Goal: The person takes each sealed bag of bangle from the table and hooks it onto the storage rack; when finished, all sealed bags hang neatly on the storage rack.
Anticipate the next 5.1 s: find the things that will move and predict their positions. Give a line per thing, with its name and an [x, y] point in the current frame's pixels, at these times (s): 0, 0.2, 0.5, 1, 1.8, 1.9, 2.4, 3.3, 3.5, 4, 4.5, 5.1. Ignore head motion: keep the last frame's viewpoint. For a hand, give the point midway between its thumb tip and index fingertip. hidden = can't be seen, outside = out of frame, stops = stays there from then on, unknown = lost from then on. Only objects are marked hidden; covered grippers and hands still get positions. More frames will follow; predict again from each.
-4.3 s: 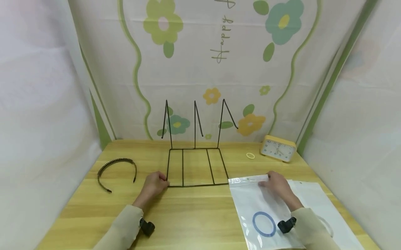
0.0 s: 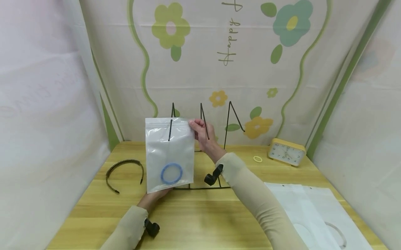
sealed bag with blue bangle: [170, 153] [171, 151] [170, 147] [171, 131] [173, 129] stops
right hand: [189, 122] [190, 120] [190, 118] [189, 117] [189, 113] [189, 113] [189, 111] [277, 169] [298, 180] [303, 198] [310, 191] [320, 186]

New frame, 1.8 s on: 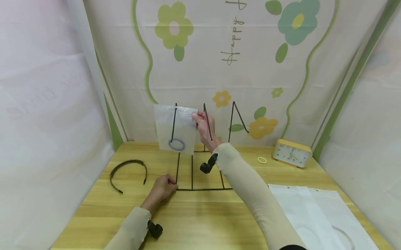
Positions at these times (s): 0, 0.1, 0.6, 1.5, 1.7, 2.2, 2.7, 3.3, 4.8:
sealed bag with white bangle: [303, 217] [303, 217] [303, 217] [303, 217] [303, 217] [302, 219] [303, 219] [306, 215] [254, 183]
right hand: [192, 114] [192, 113] [193, 111] [281, 171] [304, 182] [309, 200] [316, 194] [327, 189] [279, 162]

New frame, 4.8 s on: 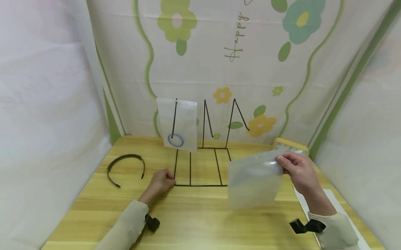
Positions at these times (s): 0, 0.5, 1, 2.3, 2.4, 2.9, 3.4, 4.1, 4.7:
sealed bag with white bangle: [254, 180] [234, 168] [221, 166] [209, 152] [209, 152] [207, 144] [206, 137] [205, 131] [204, 125]
right hand: [279, 161] [255, 149] [244, 143] [229, 133] [228, 132] [226, 124] [224, 117] [221, 110] [221, 105]

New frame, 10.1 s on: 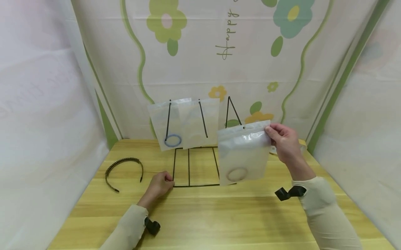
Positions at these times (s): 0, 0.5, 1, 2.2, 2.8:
sealed bag with brownish bangle: [244, 153] [242, 151] [239, 143] [233, 128] [232, 122]
right hand: [267, 129] [264, 127] [259, 120] [250, 105] [249, 101]

